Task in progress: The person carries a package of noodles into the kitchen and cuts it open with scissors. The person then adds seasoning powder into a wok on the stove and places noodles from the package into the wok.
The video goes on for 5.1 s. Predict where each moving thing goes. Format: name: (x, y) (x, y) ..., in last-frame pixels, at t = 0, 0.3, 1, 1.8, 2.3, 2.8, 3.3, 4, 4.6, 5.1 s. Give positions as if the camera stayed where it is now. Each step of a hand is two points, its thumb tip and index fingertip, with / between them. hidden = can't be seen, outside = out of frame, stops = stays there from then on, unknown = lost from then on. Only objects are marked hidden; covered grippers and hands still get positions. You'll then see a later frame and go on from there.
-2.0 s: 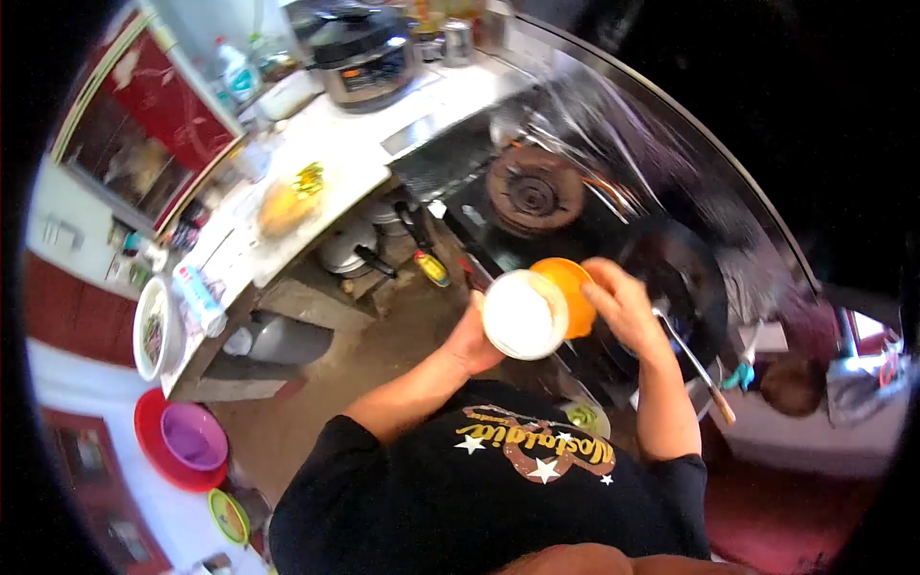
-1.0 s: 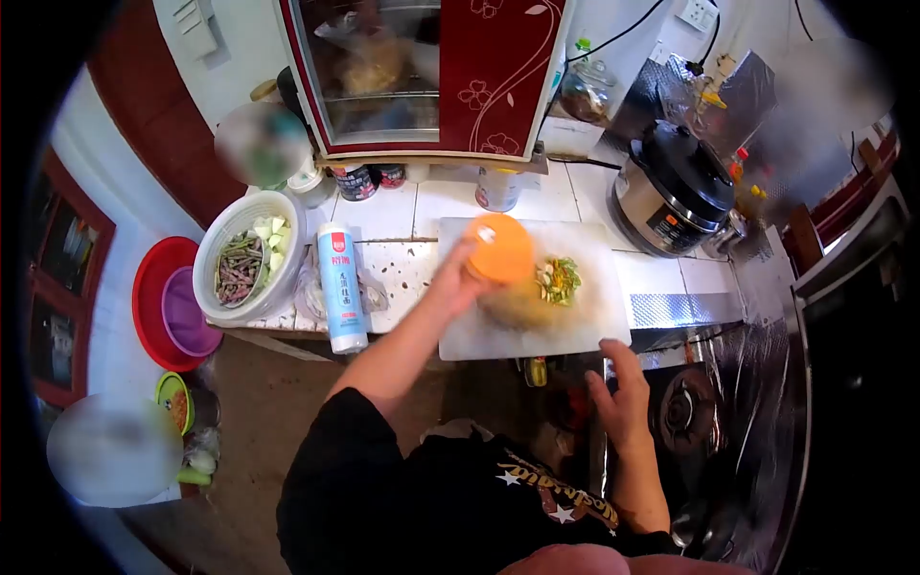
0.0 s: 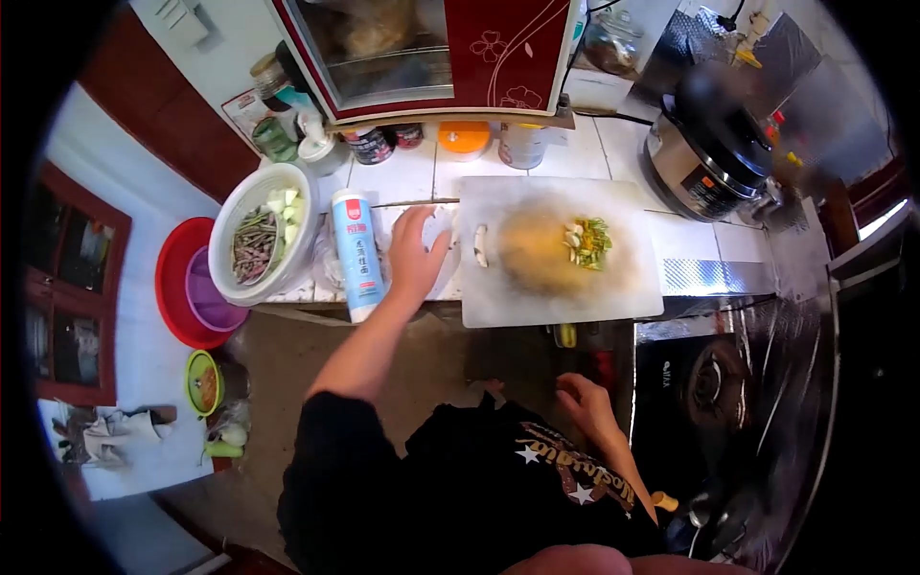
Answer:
blue and white noodle package: (358, 256) (359, 253) (351, 261) (405, 204) (389, 204) (373, 204) (431, 212) (443, 232) (595, 361) (597, 519)
left hand: (442, 230)/(422, 205) (376, 255)/(338, 230) (365, 252)/(336, 221) (433, 238)/(398, 182) unknown
right hand: (558, 394)/(560, 378) (523, 395)/(523, 383) (590, 310)/(581, 307) (543, 382)/(538, 386) (469, 345)/(467, 321) (420, 308)/(410, 259) (455, 295)/(456, 253) (488, 337)/(482, 278) (662, 497)/(681, 471) outside

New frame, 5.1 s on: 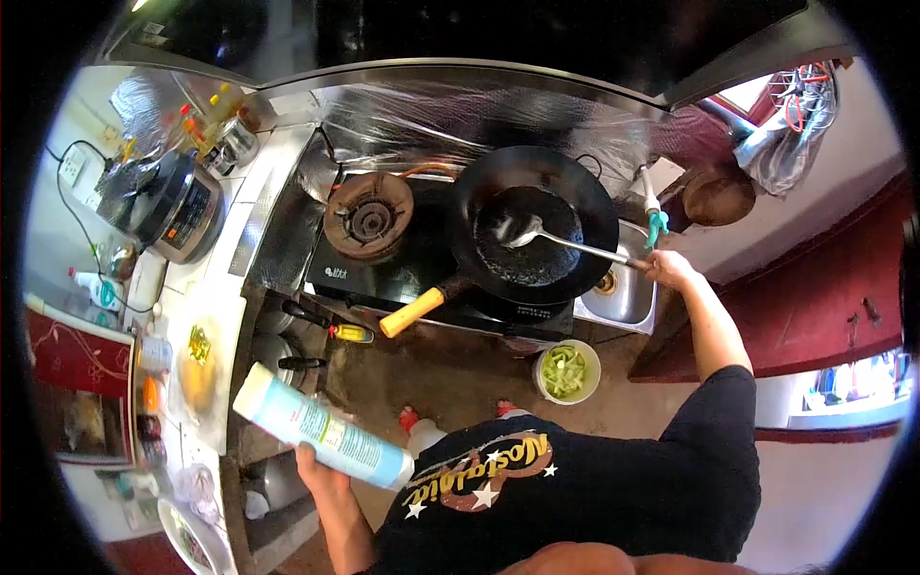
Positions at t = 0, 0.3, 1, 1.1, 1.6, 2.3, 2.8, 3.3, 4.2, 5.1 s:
blue and white noodle package: (323, 428) (375, 426) (367, 522) (371, 536) (461, 535) (587, 515) (583, 517) (587, 495) (583, 482) (540, 421)
metal spatula with wooden handle: (578, 246) (566, 247) (602, 293) (607, 288) (571, 246) (603, 251) (591, 245) stops
bunch of dry noodles: hidden hidden hidden hidden hidden hidden hidden hidden (605, 388) (563, 220)
left hand: (303, 448)/(313, 405) (354, 446)/(366, 402) (360, 541)/(357, 497) (366, 554)/(362, 510) (462, 556)/(445, 513) (600, 529)/(576, 489) (593, 537)/(576, 488) (547, 496)/(595, 451) (555, 469)/(604, 461) (502, 413)/(557, 398)
right hand: (647, 276)/(649, 263) (620, 284)/(612, 272) (654, 340)/(650, 324) (658, 334)/(653, 317) (625, 288)/(618, 276) (675, 285)/(663, 270) (643, 358)/(631, 341) (612, 450)/(609, 440) (631, 408)/(629, 403) (618, 169)/(616, 173)

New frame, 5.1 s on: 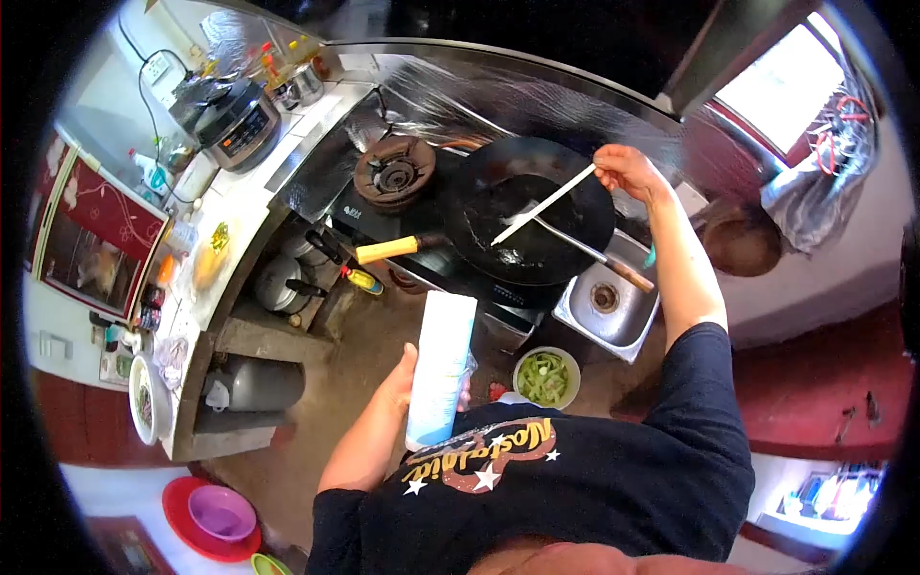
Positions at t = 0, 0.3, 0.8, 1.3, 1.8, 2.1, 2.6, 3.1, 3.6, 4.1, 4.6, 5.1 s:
blue and white noodle package: (440, 369) (438, 349) (443, 318) (430, 319) (429, 326) (431, 321) (434, 312) (426, 308) (437, 311) (443, 316) (452, 299) (436, 291)
bunch of dry noodles: (543, 204) (520, 191) (510, 200) (510, 200) (510, 200) (510, 200) (510, 200) hidden hidden hidden hidden hidden
bunch of dry noodles: hidden hidden hidden hidden (477, 261) (483, 239) (522, 195) (489, 197) stops
bunch of dry noodles: hidden hidden hidden hidden hidden hidden hidden hidden hidden (473, 241) (481, 209) (539, 156)
left hand: (402, 341)/(469, 358) (401, 322)/(467, 340) (410, 286)/(474, 313) (407, 283)/(466, 313) (410, 289)/(464, 324) unknown
right hand: (595, 159)/(595, 164) (567, 160)/(569, 164) (485, 265)/(483, 252) (472, 259)/(479, 251) (483, 252)/(490, 253) (495, 229)/(492, 227) (578, 143)/(576, 145) (568, 179)/(576, 183) (478, 253)/(484, 245) (495, 240)/(501, 237) (498, 212)/(498, 216) (598, 132)/(604, 135)

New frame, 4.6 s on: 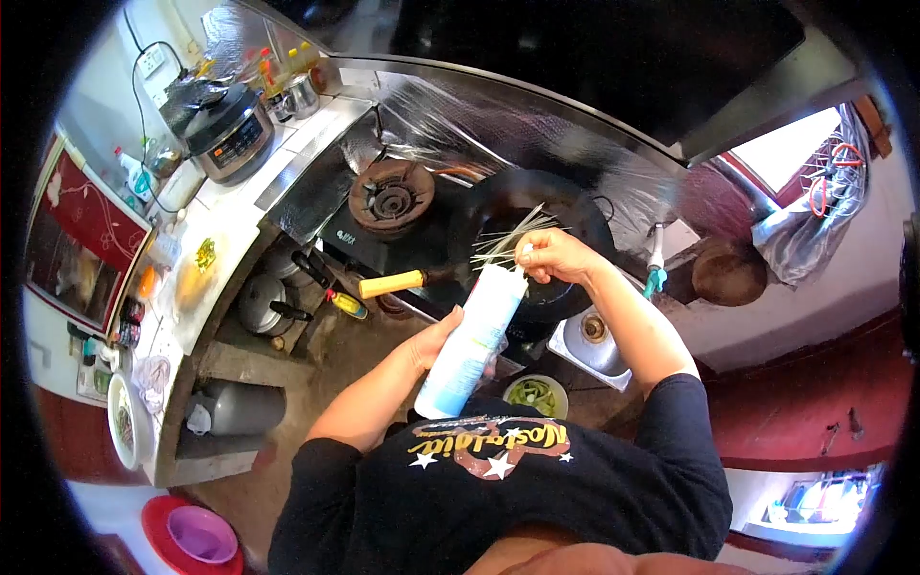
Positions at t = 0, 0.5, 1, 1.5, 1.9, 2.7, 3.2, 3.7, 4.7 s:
blue and white noodle package: (471, 342) (453, 333) (459, 327) (451, 335) (457, 334) (464, 336) (467, 336) (466, 339) (451, 348)
bunch of dry noodles: (522, 262) (559, 203) (504, 231) stops
bunch of dry noodles: hidden hidden hidden hidden hidden hidden (510, 249) (515, 240) (562, 206)
left hand: (454, 302)/(502, 335) (437, 295)/(482, 319) (438, 292)/(486, 314) (431, 300)/(479, 322) (434, 300)/(482, 320) (445, 303)/(490, 325) (448, 303)/(492, 325) (447, 306)/(494, 329) (432, 312)/(477, 335)
right hand: (522, 257)/(521, 260) (611, 174)/(616, 178) (534, 233)/(532, 237) (584, 164)/(582, 172) (501, 246)/(498, 240) (506, 266)/(510, 264) (508, 261)/(504, 257) (515, 247)/(503, 249) (602, 190)/(598, 194)

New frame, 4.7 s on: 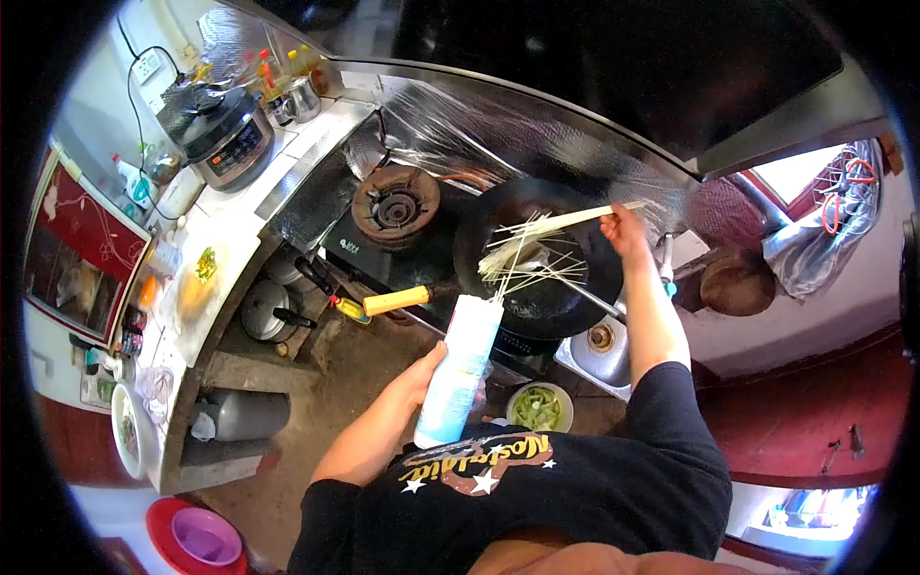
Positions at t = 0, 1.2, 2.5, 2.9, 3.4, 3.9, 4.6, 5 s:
blue and white noodle package: (459, 371) (460, 363) (446, 365) (447, 364) (455, 364) (439, 363) (437, 365) (414, 369)
few dry noodle strands: hidden (518, 264) (579, 229) (558, 241) hidden hidden hidden hidden
few dry noodle strands: hidden hidden (494, 268) (509, 264) (559, 254) (595, 233) hidden hidden
left hand: (439, 336)/(486, 357) (443, 331)/(490, 350) (427, 335)/(471, 353) (426, 337)/(473, 352) (438, 335)/(482, 352) (417, 335)/(465, 349) (414, 338)/(460, 348) (384, 346)/(434, 351)
right hand: (613, 203)/(609, 206) (515, 286)/(509, 285) (600, 219)/(599, 228) (573, 238)/(572, 250) (564, 242)/(557, 249) (622, 223)/(615, 226) (587, 204)/(577, 210) (622, 329)/(631, 323)

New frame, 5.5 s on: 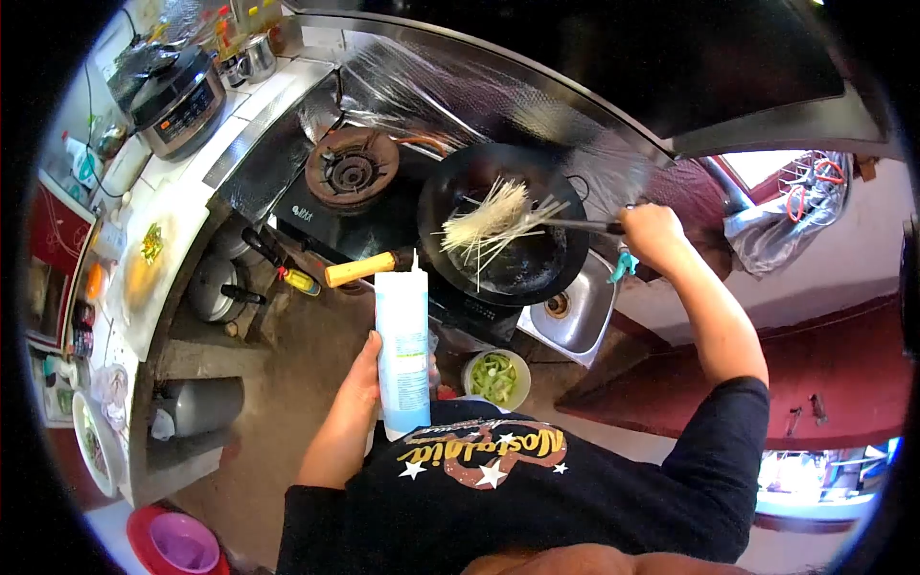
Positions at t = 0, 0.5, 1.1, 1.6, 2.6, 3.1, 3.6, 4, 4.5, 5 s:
blue and white noodle package: (404, 352) (350, 376) (342, 405) (413, 453) (388, 483) (401, 485) (390, 490) (402, 486) (404, 494) (411, 496)
metal spatula with wooden handle: (569, 224) (554, 192) (526, 270) (576, 342) (580, 307) (533, 354) (571, 310) (603, 305) (559, 337) (585, 313)
left hand: (367, 332)/(425, 335) (315, 355)/(377, 359) (305, 383)/(368, 387) (376, 438)/(436, 432) (349, 481)/(406, 458) (362, 480)/(420, 463) (350, 489)/(405, 464) (363, 486)/(418, 462) (366, 494)/(421, 468) (380, 504)/(428, 472)
right hand: (630, 233)/(631, 228) (627, 222)/(630, 218) (583, 297)/(590, 290) (627, 351)/(630, 343) (597, 315)/(597, 317) (558, 359)/(556, 357) (585, 324)/(585, 327) (602, 319)/(606, 314) (572, 340)/(572, 342) (601, 325)/(607, 315)

